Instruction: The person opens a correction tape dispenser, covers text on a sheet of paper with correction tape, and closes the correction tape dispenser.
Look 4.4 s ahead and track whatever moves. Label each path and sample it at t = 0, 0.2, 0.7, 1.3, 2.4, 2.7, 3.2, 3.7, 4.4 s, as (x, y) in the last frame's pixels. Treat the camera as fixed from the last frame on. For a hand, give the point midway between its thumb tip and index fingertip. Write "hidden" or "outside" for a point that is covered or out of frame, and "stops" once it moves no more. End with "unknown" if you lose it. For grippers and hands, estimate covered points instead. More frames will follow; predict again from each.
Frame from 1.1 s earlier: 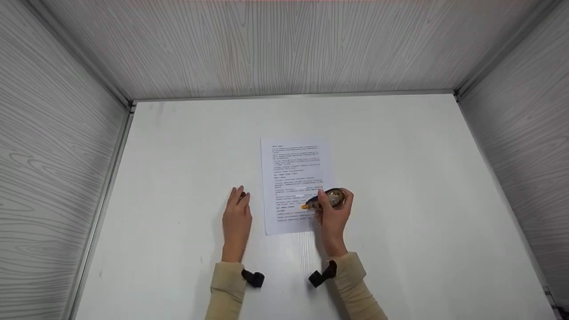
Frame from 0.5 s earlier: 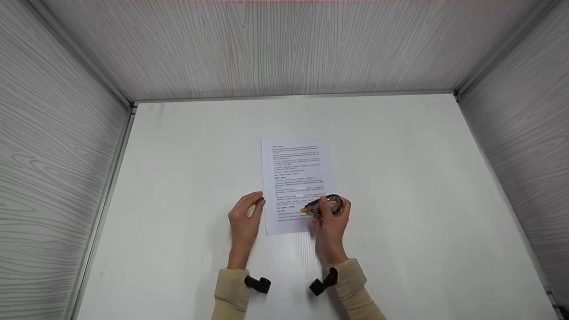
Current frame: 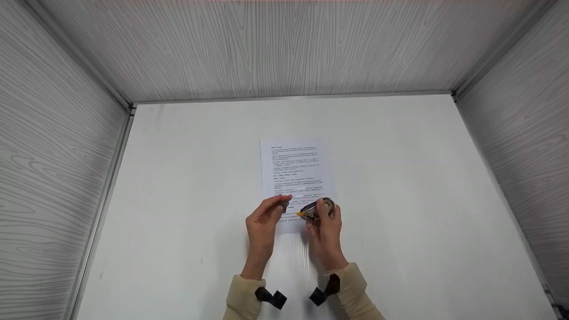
correction tape dispenser: (317, 209) (316, 210) (314, 211) (315, 209) (322, 210) (322, 210) (319, 208) (310, 211) (306, 214)
small dark dispenser cap: (284, 205) (290, 210) (294, 211) (294, 211) (300, 217) (301, 216) (299, 215) (287, 206) (288, 198)
left hand: (279, 197) (286, 201) (291, 202) (288, 205) (300, 213) (301, 212) (302, 209) (286, 202) (287, 201)
right hand: (318, 195) (317, 195) (315, 195) (317, 198) (321, 197) (321, 196) (321, 193) (313, 203) (306, 213)

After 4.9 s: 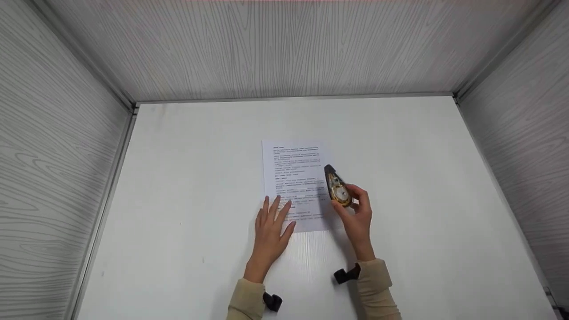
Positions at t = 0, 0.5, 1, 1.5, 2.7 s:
correction tape dispenser: (338, 188) (355, 170) (349, 160) (349, 155) (352, 153)
small dark dispenser cap: (329, 169) (347, 153) (343, 147) (344, 141) (345, 139)
right hand: (336, 188) (352, 167) (345, 159) (345, 154) (357, 152)

